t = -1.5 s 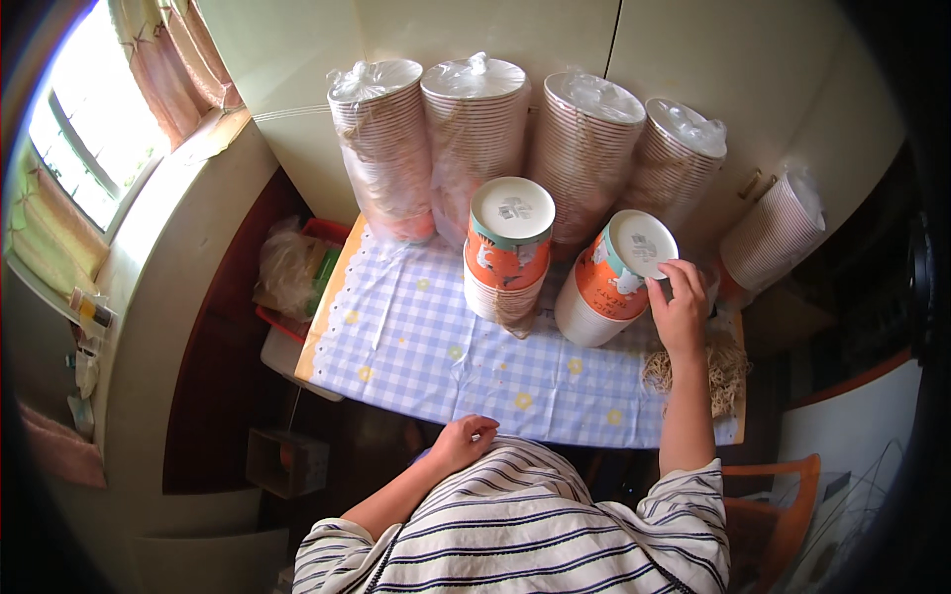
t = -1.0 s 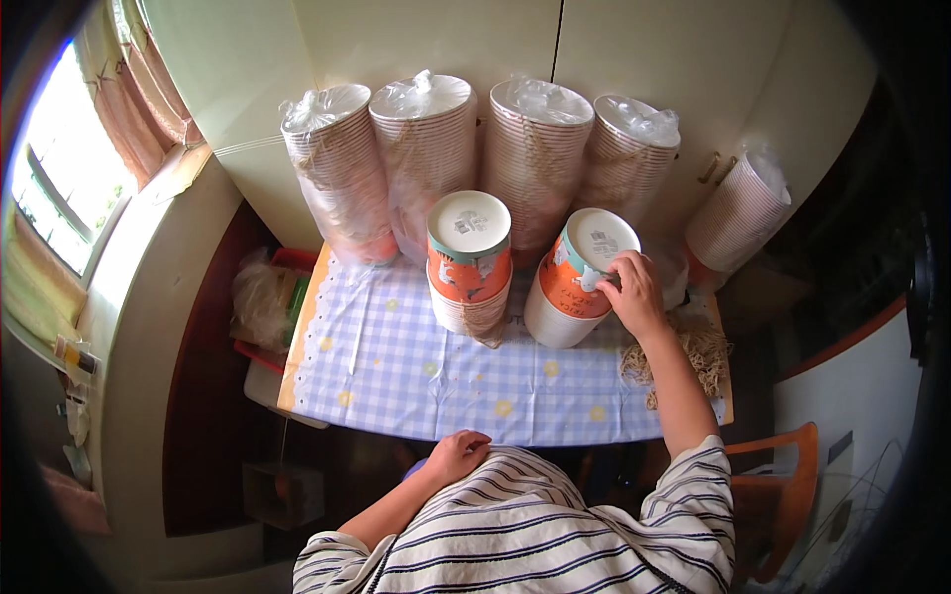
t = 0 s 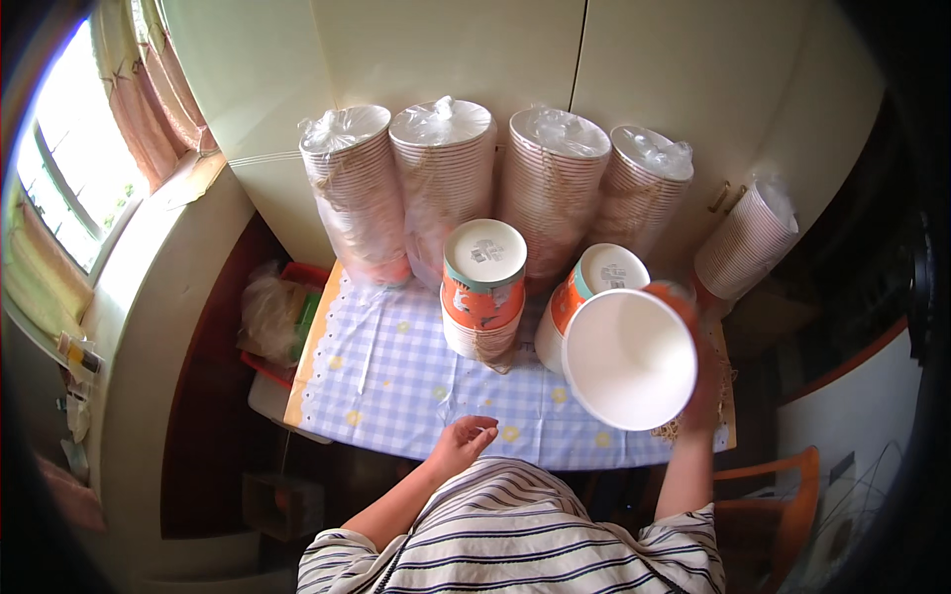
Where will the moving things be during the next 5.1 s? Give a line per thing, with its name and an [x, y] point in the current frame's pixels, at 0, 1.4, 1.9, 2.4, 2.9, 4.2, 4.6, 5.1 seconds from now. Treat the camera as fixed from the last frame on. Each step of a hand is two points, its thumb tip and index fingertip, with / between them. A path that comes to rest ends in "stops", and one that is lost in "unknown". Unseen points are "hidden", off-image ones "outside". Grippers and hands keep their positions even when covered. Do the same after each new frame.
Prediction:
orange paper bucket with white inside: [633, 356] [548, 422] [547, 410] stops
short piece of tan twine: hidden hidden hidden hidden hidden hidden [642, 388] [687, 348]
left hand: [494, 431]/[494, 424] [496, 426]/[486, 418] [495, 425]/[481, 406] [490, 417]/[479, 400] [496, 457]/[495, 451] [488, 457]/[487, 453] [476, 449]/[476, 445] [478, 415]/[479, 410]
right hand: [700, 346]/[685, 321] [576, 399]/[571, 387] [624, 384]/[621, 386] [629, 409]/[631, 410] [542, 455]/[550, 445] [630, 404]/[634, 402] [638, 396]/[640, 396] [702, 352]/[697, 356]

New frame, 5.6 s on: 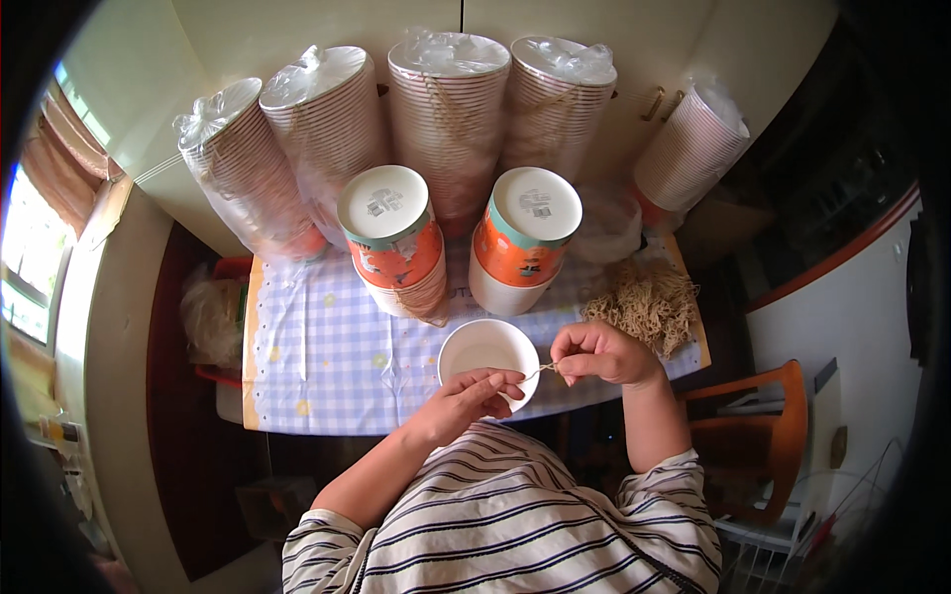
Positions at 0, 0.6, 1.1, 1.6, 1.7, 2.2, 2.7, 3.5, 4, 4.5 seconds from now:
short piece of tan twine: [542, 368] [515, 387] [488, 406] [488, 407] [488, 409] [483, 412] [475, 406] [458, 337] stops
left hand: [495, 374]/[520, 374] [492, 399]/[500, 403] [479, 407]/[487, 411] [479, 410]/[488, 411] [480, 411]/[486, 410] [478, 414]/[480, 416] [472, 412]/[469, 410] [438, 340]/[440, 337] [443, 336]/[445, 333] [447, 338]/[452, 332]
right hand: [563, 366]/[560, 365] [536, 383]/[526, 340] [497, 410]/[498, 405] [496, 407]/[495, 402] [498, 409]/[496, 405] [493, 413]/[493, 410] [485, 407]/[485, 403] [464, 341]/[468, 341] stops

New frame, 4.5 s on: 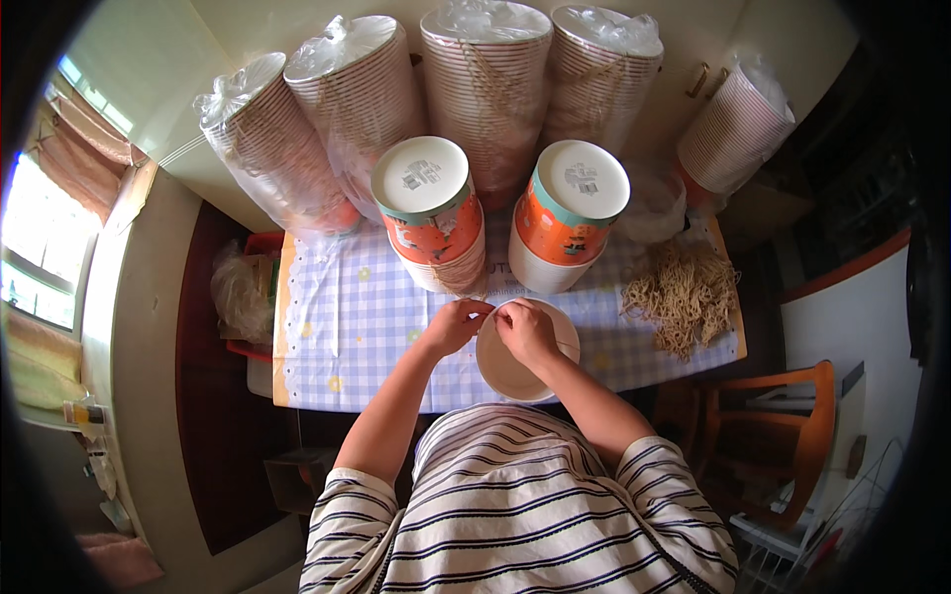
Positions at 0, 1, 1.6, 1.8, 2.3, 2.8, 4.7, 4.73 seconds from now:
orange paper bucket with white inside: [526, 352] [536, 348] [500, 315] stops
short piece of tan twine: [492, 313] [491, 391] [503, 374] [503, 374] [503, 378] [504, 379] [513, 375] [513, 374]
left hand: [486, 316]/[491, 310] [472, 387]/[479, 388] [485, 381]/[493, 387] [487, 382]/[495, 386] [488, 383]/[494, 384] [499, 388]/[504, 388] [509, 385]/[509, 374] [509, 385]/[508, 374]
right hand: [500, 317]/[502, 316] [496, 405]/[490, 402] [502, 395]/[497, 386] [498, 402]/[498, 399] [505, 389]/[507, 393] [512, 397]/[517, 394] [513, 386]/[517, 383] [514, 385]/[518, 382]

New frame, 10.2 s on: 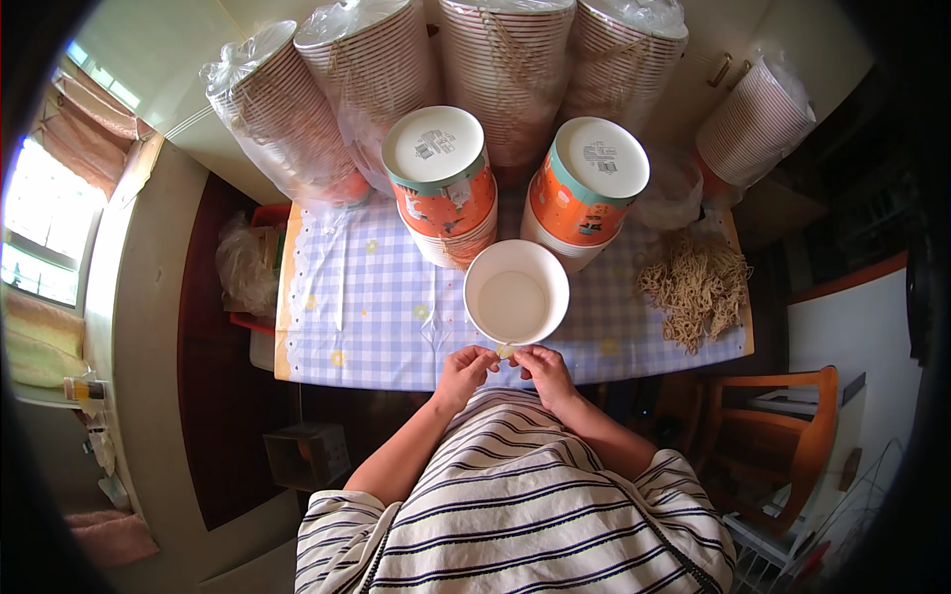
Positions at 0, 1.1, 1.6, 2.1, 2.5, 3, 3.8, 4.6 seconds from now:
short piece of tan twine: [505, 356] [503, 356] [503, 359] [502, 357] [504, 360] [504, 360] [510, 352] [521, 341]
left hand: [493, 354]/[496, 358] [499, 363]/[501, 359] [495, 361]/[495, 364] [491, 361]/[496, 363] [493, 362]/[496, 365] [491, 372]/[495, 376] [497, 380]/[495, 383] [507, 348]/[517, 334]

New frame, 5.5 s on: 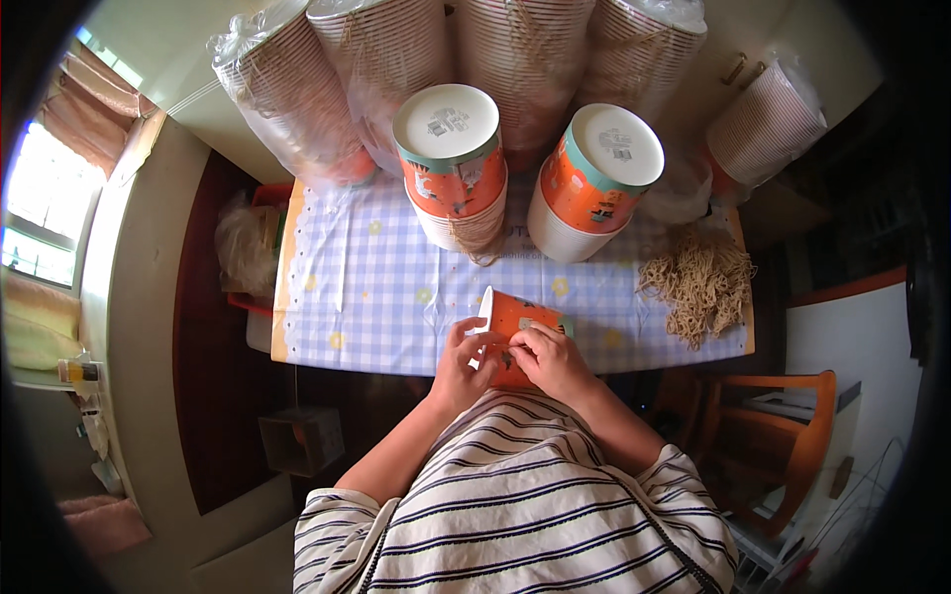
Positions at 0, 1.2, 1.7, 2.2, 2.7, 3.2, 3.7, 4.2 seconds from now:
left hand: [494, 355]/[500, 337] [493, 350]/[499, 336] [490, 352]/[480, 323] stops

